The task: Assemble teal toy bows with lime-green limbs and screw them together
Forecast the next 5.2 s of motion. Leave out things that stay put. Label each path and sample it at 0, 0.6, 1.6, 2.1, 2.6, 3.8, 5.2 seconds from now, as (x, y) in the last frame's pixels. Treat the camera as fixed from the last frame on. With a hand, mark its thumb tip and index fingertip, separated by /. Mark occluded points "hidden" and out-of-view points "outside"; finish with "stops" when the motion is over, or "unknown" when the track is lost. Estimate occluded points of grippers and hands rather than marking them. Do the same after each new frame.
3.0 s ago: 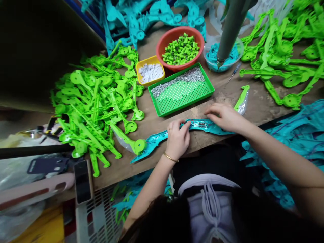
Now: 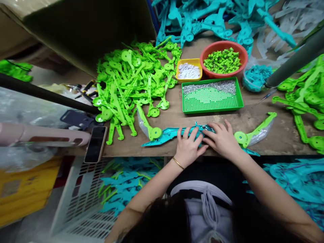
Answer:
teal bow cover shell: hidden hidden hidden (199, 7) (198, 2) outside hidden
small lime-green peg: hidden hidden hidden hidden (220, 67) (195, 79) hidden
left hand: (207, 146)/(202, 136) (166, 113)/(164, 108) unknown
right hand: (204, 139)/(203, 132) (204, 139)/(203, 127) (219, 67)/(217, 69) (216, 65)/(213, 66) (219, 64)/(218, 67) (195, 76)/(195, 78) (204, 68)/(202, 75)

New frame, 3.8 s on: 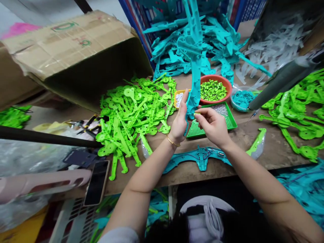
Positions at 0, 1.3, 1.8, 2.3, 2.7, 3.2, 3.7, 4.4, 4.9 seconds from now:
teal bow cover shell: (191, 46) hidden (159, 117) (192, 152) (210, 169) (213, 175) (219, 192) (183, 161) (187, 203)
small lime-green peg: (195, 115) hidden (207, 166) (241, 203) hidden hidden hidden hidden hidden
small lime-green peg: hidden hidden hidden (211, 83) (183, 127) (177, 140) (184, 153) hidden hidden
right hand: (196, 115)/(195, 114) (202, 108)/(200, 110) (196, 119)/(195, 126) (206, 88)/(207, 88) (183, 130)/(183, 128) (179, 144)/(178, 142) (186, 157)/(186, 154) (193, 190)/(186, 165) (221, 176)/(209, 163)

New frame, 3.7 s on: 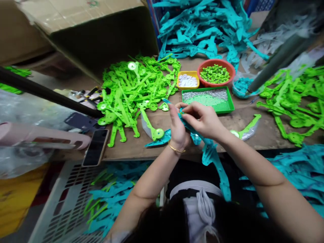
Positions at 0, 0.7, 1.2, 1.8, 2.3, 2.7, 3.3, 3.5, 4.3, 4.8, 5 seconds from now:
teal bow half with wiring: (196, 138) (196, 138) (196, 138) (198, 133) (200, 138) (200, 137) (198, 136) (195, 137) (189, 135) (197, 133) (196, 133)
teal bow cover shell: (209, 150) (180, 119) (179, 157) (207, 124) (199, 129) (199, 132) (199, 133) (199, 133) (207, 130) (216, 126) (213, 126)
lime-green limb with clear blade: (249, 128) (249, 128) (249, 128) (249, 128) (249, 128) (249, 128) (249, 128) (249, 128) (245, 122) (239, 124) (239, 124)
left hand: (166, 103)/(186, 107) (154, 122)/(171, 106) (172, 156)/(178, 144) (160, 143)/(155, 142) (156, 146)/(154, 147) (150, 147)/(143, 142) (148, 150)/(145, 143) (146, 146)/(142, 138) (240, 144)/(234, 129) (237, 148)/(229, 131) (236, 149)/(228, 132)
right hand: (183, 116)/(183, 115) (186, 147)/(181, 130) (213, 141)/(203, 128) (233, 131)/(229, 122) (225, 133)/(221, 123) (223, 136)/(219, 124) (223, 139)/(217, 127) (222, 141)/(218, 129) (246, 128)/(249, 120) (251, 143)/(247, 147) (241, 144)/(238, 145)

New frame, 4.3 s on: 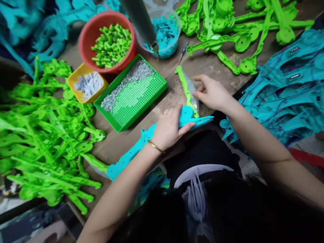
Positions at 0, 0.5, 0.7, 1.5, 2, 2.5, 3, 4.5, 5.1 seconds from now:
teal bow half with wiring: (151, 141) (153, 128) (153, 126) (155, 126) (158, 119) (154, 129) (159, 132) (169, 133) (172, 115)
teal bow cover shell: (149, 137) (151, 127) (151, 128) (152, 128) (154, 124) (151, 130) (158, 127) (167, 130) (171, 113)
lime-green limb with clear blade: (96, 164) (96, 164) (96, 164) (96, 164) (96, 164) (96, 164) (99, 157) (103, 158) (105, 158)
lime-green limb with clear blade: (188, 90) (185, 94) (185, 94) (185, 94) (185, 94) (185, 94) (185, 75) (192, 65) (197, 37)
left hand: (194, 123)/(183, 106) (194, 129)/(180, 111) (195, 130)/(181, 112) (196, 132)/(183, 109) (195, 131)/(184, 108) (196, 133)/(182, 115) (191, 96)/(184, 100) (181, 101)/(174, 116) (160, 118)/(152, 134)
right hand: (194, 95)/(193, 80) (205, 113)/(205, 118) (198, 119)/(198, 120) (200, 130)/(196, 127) (200, 129)/(196, 131) (201, 128)/(196, 125) (209, 94)/(208, 101) (197, 95)/(194, 101) (194, 93)/(191, 104)

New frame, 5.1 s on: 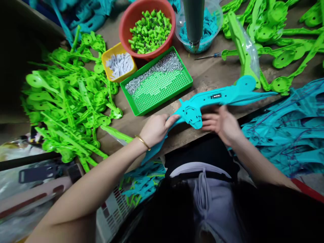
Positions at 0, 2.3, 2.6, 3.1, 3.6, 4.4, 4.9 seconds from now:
teal bow half with wiring: (190, 115) (164, 128) (165, 128) (165, 126) (166, 128) (167, 122) (167, 121)
teal bow cover shell: (190, 112) (164, 126) (165, 126) (165, 124) (165, 126) (166, 120) (167, 118)
lime-green limb with clear blade: (118, 136) (89, 142) (92, 142) stops
lime-green limb with clear blade: (246, 49) (201, 84) (199, 79) stops
small teal battery cover: hidden hidden (197, 85) (174, 111) (174, 113) (180, 106) (180, 106)
grey electric screwdriver: (194, 19) (194, 19) (194, 19) (194, 19) (194, 19) (194, 19) (148, 39)
left hand: (179, 115)/(168, 127) (138, 133)/(141, 140) (138, 133)/(141, 139) (139, 133)/(141, 139) (138, 133)/(141, 139) (140, 131)/(145, 134) (140, 125)/(143, 135)
right hand: (222, 101)/(211, 109) outside (194, 87)/(196, 79) (172, 116)/(175, 114) (175, 118)/(176, 118) outside (110, 54)/(124, 51)

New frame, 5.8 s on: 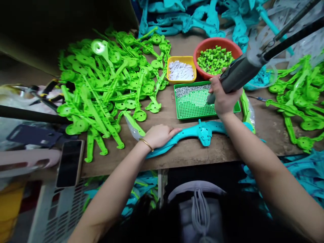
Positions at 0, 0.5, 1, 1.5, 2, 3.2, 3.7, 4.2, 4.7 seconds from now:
teal bow half with wiring: (204, 134) (204, 135) (204, 135) (205, 133) (213, 137) (216, 140) (224, 141) stops
teal bow cover shell: (204, 132) (204, 133) (204, 132) (204, 132) (213, 134) (217, 138) (229, 136) stops
lime-green limb with clear blade: (134, 126) (134, 126) (134, 126) (134, 126) (142, 135) (164, 141) (171, 145) (174, 141) (167, 130)
lime-green limb with clear blade: (248, 111) (248, 111) (248, 111) (248, 111) (243, 95) (246, 110) (253, 117) stops
small teal battery cover: (220, 126) (220, 126) (220, 126) (220, 126) (232, 129) hidden hidden hidden hidden
grey electric screwdriver: (237, 76) (238, 79) (298, 113) (283, 112) (279, 99) (205, 66) (121, 103) (141, 87) (200, 75)
left hand: (182, 130)/(172, 137) (182, 130)/(172, 137) (182, 129)/(172, 137) (181, 130)/(173, 137) (190, 133)/(181, 139) (155, 123)/(148, 119) (169, 123)/(163, 120) (167, 120)/(161, 117) (170, 125)/(166, 122)
right hand: (213, 79)/(214, 76) (210, 83)/(212, 79) (249, 104)/(263, 93) (243, 112)/(249, 104) (252, 86)/(259, 76) (197, 70)/(206, 66) (141, 103)/(148, 100) (151, 90)/(161, 87) (191, 76)/(196, 76)

